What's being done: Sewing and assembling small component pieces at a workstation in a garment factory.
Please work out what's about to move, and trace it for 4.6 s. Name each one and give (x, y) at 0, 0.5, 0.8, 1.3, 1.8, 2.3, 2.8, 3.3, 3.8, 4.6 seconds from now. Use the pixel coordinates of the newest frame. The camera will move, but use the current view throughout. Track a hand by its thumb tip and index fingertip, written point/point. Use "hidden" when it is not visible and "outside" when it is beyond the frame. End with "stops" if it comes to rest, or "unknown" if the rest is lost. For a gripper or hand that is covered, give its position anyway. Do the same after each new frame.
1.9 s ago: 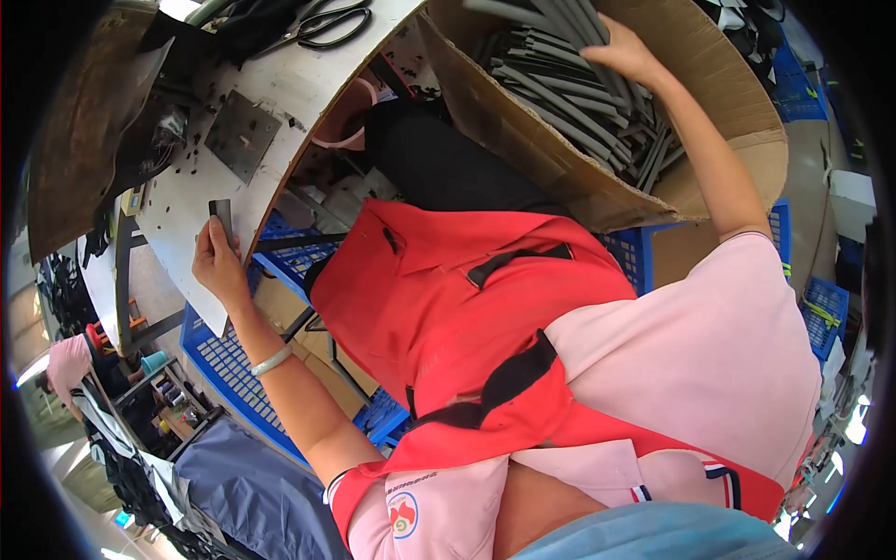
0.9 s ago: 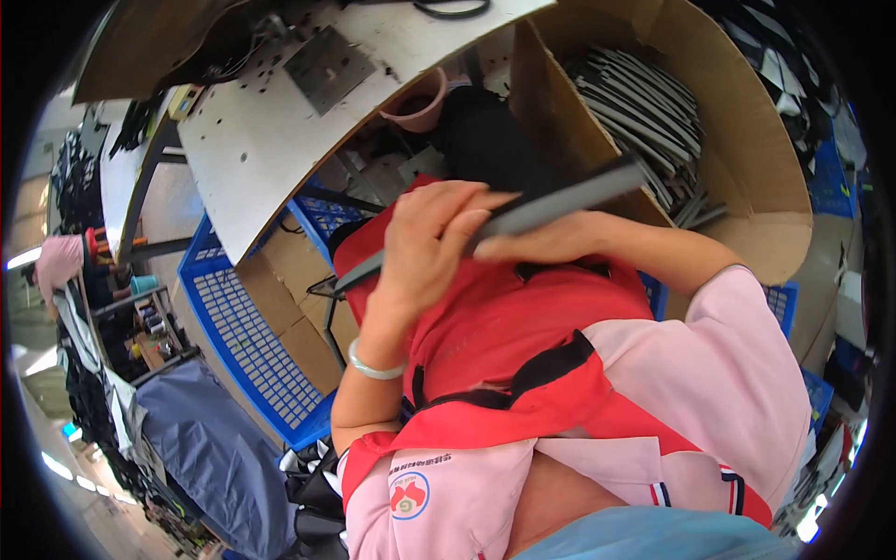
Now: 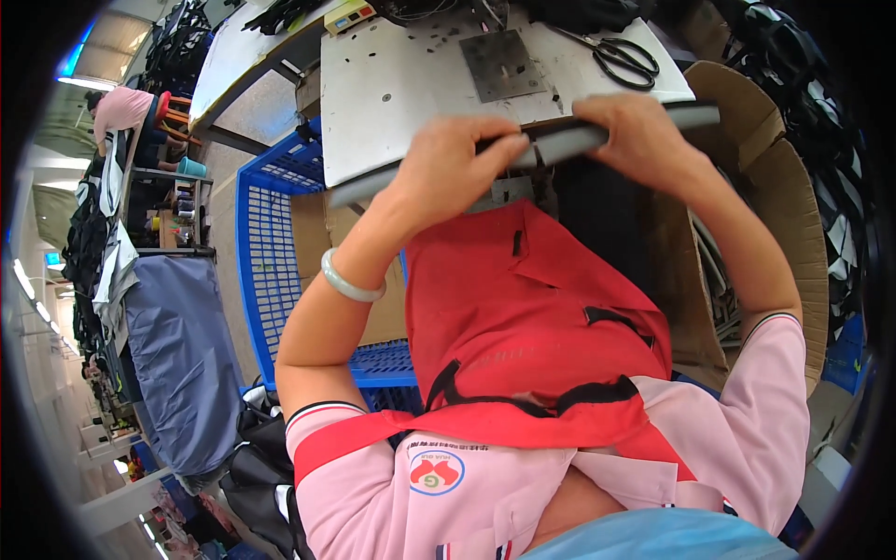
long chain of grey-and-black fabric strips: (511, 148) (508, 58) (510, 48) (465, 74) (486, 154) (489, 66) (481, 51) (466, 39) (449, 222) (483, 68)
bundle of grey fabric strips: hidden hidden hidden (626, 90) (637, 127) (626, 59) (613, 43) (601, 23) (582, 164) (608, 52)
left hand: (520, 146)/(515, 141) (503, 52)/(499, 56) (497, 41)/(498, 45) (469, 61)/(464, 58) (492, 145)/(487, 158) (480, 63)/(474, 60) (469, 46)/(468, 50) (451, 32)/(456, 38) (542, 104)/(540, 116) (480, 61)/(471, 68)
right hand: (589, 142)/(585, 120) (567, 60)/(558, 35) (560, 47)/(547, 14) (562, 104)/(550, 82) (554, 152)/(547, 118) (579, 73)/(583, 39) (565, 59)/(572, 25) (563, 32)/outside (505, 182)/(487, 172) (569, 73)/(572, 28)

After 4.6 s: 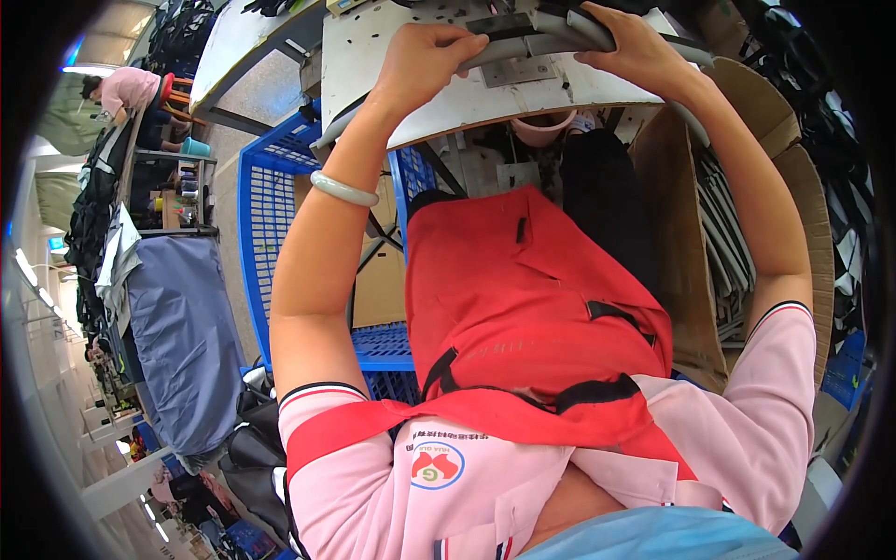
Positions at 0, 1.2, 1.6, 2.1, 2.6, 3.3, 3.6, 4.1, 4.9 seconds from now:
black-handled scissors: (638, 57) (638, 57) (638, 57) (618, 52) (538, 150) (564, 99) (615, 37) (631, 54) (631, 54)
long chain of grey-and-black fabric strips: (490, 49) (398, 90) (413, 94) (431, 106) (472, 119) (479, 121) (478, 35) (497, 58) (494, 162)
bundle of grey fabric strips: (623, 39) (751, 190) (727, 208) hidden hidden hidden hidden hidden hidden
left hand: (486, 43)/(478, 49) (392, 79)/(392, 85) (426, 84)/(421, 92) (433, 95)/(427, 100) (463, 110)/(468, 113) (472, 113)/(470, 112) (474, 26)/(465, 27) (497, 49)/(489, 52) (491, 149)/(497, 162)
right hand: (581, 58)/(586, 12) (729, 136)/(743, 112) (702, 163)/(705, 147) (636, 76)/(631, 60) (544, 190)/(556, 162) (581, 125)/(582, 113) (634, 53)/(633, 43) (611, 84)/(608, 72) (576, 161)/(570, 131)

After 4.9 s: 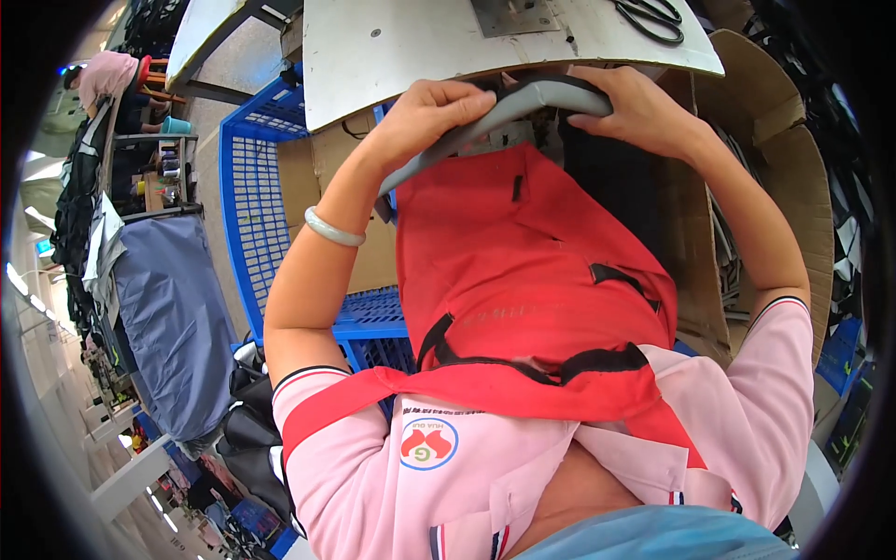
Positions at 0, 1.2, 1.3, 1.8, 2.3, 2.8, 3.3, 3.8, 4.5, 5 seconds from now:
long chain of grey-and-black fabric strips: (493, 115) outside outside outside (471, 132) (493, 75) outside outside outside outside
bundle of grey fabric strips: hidden hidden hidden hidden (563, 88) (633, 63) outside outside outside outside
left hand: (490, 101)/(496, 116) outside outside outside (531, 2)/(523, 14) (474, 65)/(474, 80) outside outside outside outside
right hand: (581, 117)/(575, 86) outside outside outside (534, 109)/(499, 91) (606, 71)/(593, 38) (601, 6)/outside outside outside outside

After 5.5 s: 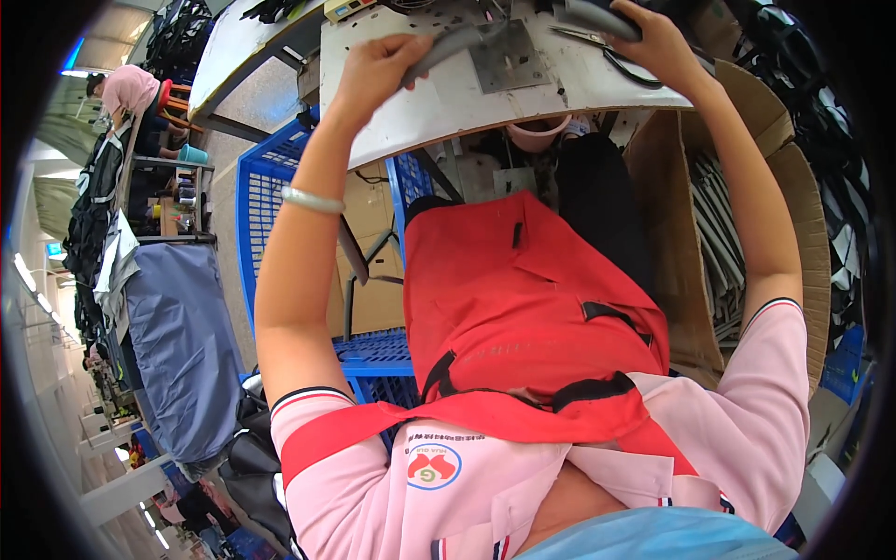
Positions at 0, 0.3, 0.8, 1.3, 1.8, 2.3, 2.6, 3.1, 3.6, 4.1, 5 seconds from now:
black-handled scissors: (617, 56) (617, 56) (617, 56) (586, 107) (556, 155) (564, 197) (557, 214) (551, 211) (619, 66) (622, 44) (633, 55)
long chain of grey-and-black fabric strips: (442, 49) (449, 140) (503, 158) (522, 179) (500, 178) (511, 180) (515, 193) (508, 188) (502, 151) (342, 124) (491, 168)
bundle of grey fabric strips: (623, 25) (642, 114) (719, 232) hidden hidden hidden hidden hidden hidden hidden hidden
left hand: (428, 46)/(428, 56) (465, 113)/(462, 120) (502, 159)/(505, 159) (522, 181)/(524, 164) (504, 175)/(511, 163) (511, 180)/(514, 161) (516, 186)/(521, 174) (512, 179)/(518, 171) (502, 149)/(501, 144) (490, 18)/(478, 28) (488, 165)/(487, 183)
right hand: (605, 38)/(607, 12) (631, 118)/(636, 89) (717, 199)/(725, 180) (656, 62)/(639, 35) (583, 196)/(587, 149) (575, 248)/(588, 192) (566, 258)/(578, 202) (566, 246)/(576, 220) (631, 79)/(636, 54) (634, 55)/(629, 46) (582, 143)/(569, 121)

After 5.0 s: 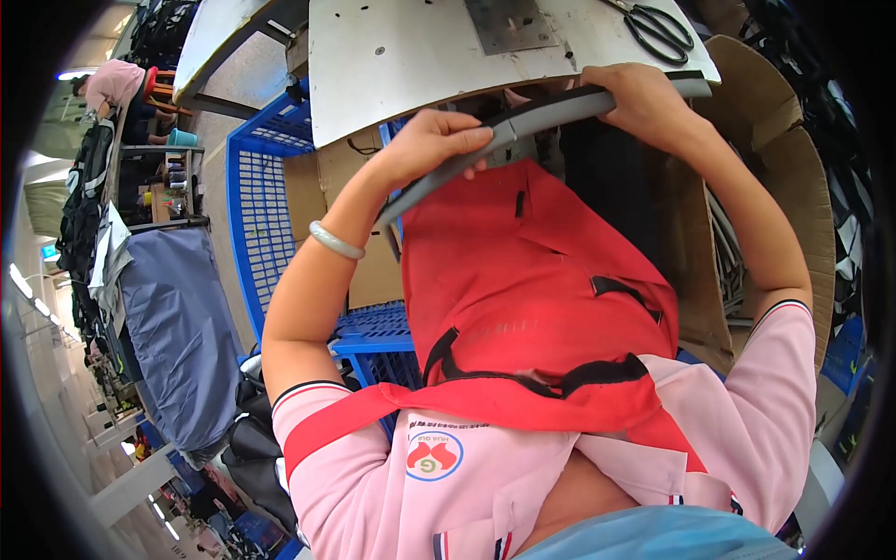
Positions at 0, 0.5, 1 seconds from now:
long chain of grey-and-black fabric strips: (497, 134) (513, 42) (510, 5)
left hand: (494, 131)/(492, 149) (505, 35)/(494, 33) outside/(492, 4)
right hand: (593, 112)/(579, 89) (596, 46)/(589, 13) (588, 18)/outside

